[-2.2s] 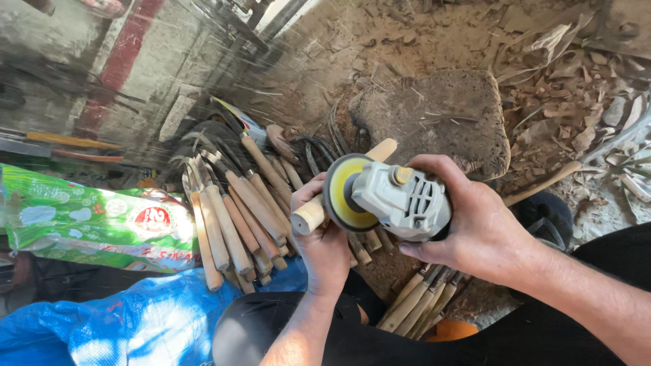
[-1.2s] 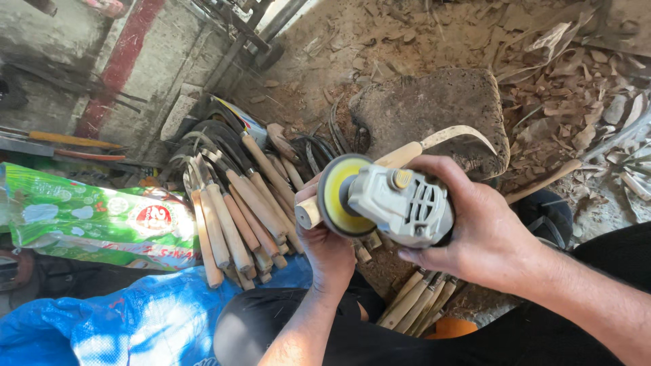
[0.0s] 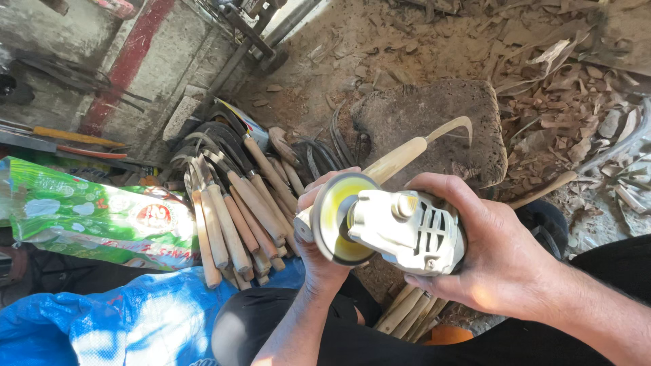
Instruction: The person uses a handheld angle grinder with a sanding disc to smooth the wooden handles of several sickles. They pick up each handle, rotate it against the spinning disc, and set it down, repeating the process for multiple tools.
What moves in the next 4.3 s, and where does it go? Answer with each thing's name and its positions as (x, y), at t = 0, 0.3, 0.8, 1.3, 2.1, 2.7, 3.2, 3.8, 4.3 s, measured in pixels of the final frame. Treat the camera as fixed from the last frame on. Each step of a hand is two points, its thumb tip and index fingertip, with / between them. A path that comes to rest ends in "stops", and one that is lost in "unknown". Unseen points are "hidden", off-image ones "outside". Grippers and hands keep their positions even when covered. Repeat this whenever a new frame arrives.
white angle grinder with yellow disc: (400, 228) (417, 199) (408, 205) (401, 222) (400, 226) (406, 210) (401, 223) (409, 217) (409, 222)
sickle with wooden handle: (381, 171) (360, 168) (358, 167) (364, 162) (378, 170) (375, 166) (379, 172) (387, 178) (390, 183)
left hand: (376, 226)/(341, 200) (341, 204)/(321, 179) (345, 200)/(312, 178) (368, 207)/(328, 183) (379, 214)/(344, 194) (355, 203)/(332, 182) (361, 215)/(345, 190) (372, 214)/(345, 180) (378, 231)/(360, 194)
right hand: (408, 276)/(411, 184) (421, 258)/(435, 162) (410, 262)/(422, 169) (406, 271)/(415, 179) (409, 275)/(414, 182) (411, 265)/(418, 172) (413, 278)/(417, 184) (415, 275)/(424, 176) (420, 278)/(424, 177)

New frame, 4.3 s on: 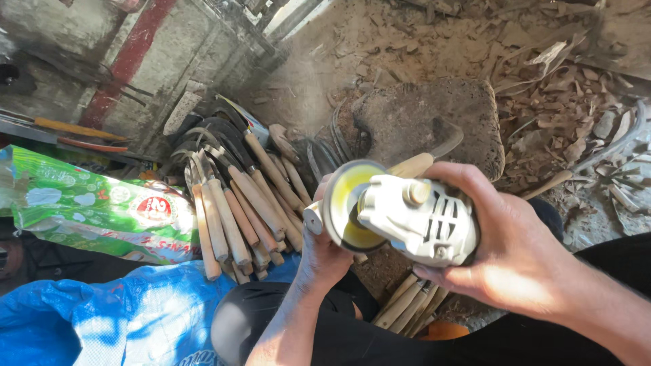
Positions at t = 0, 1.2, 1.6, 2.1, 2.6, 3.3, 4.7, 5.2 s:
white angle grinder with yellow disc: (410, 216) (412, 199) (411, 201) (422, 189) (420, 189) (408, 201) (445, 169) (478, 170)
sickle with wooden handle: (392, 178) (356, 198) (350, 196) (340, 185) (336, 186) (346, 205) (302, 202) (342, 193)
left hand: (379, 225)/(362, 188) (363, 214)/(349, 182) (356, 214)/(342, 183) (340, 198)/(327, 175) (340, 196)/(327, 173) (351, 212)/(336, 189) (299, 218)/(276, 194) (346, 197)/(352, 166)
right hand: (419, 271)/(426, 172) (419, 257)/(425, 166) (418, 256)/(425, 169) (421, 246)/(434, 154) (419, 247)/(435, 156) (415, 257)/(421, 165) (438, 242)/(465, 137) (474, 231)/(503, 144)

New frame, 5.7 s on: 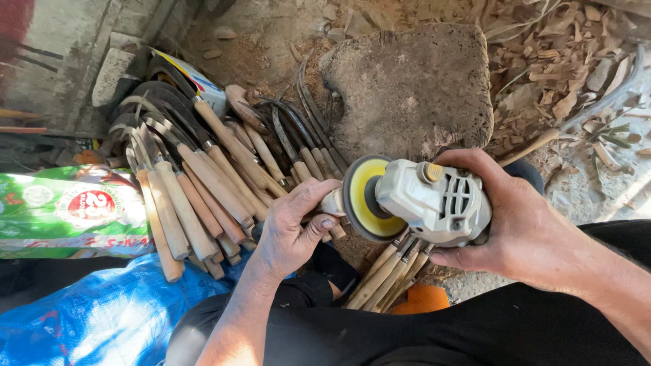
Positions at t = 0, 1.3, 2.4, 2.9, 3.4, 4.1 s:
white angle grinder with yellow disc: (425, 201) (432, 175) (444, 180) (437, 194) (425, 199) (435, 168)
sickle with wooden handle: (328, 206) (336, 209) (309, 241) (331, 231) (336, 224) (308, 215)
left hand: (341, 222)/(341, 183) (350, 228)/(344, 187) (279, 242)/(308, 194) (325, 241)/(344, 214) (344, 236)/(341, 203) (328, 228)/(311, 192)
right hand: (433, 259)/(439, 169) (439, 236)/(452, 150) (447, 243)/(461, 144) (453, 257)/(449, 154) (439, 261)/(437, 165) (432, 233)/(455, 142)

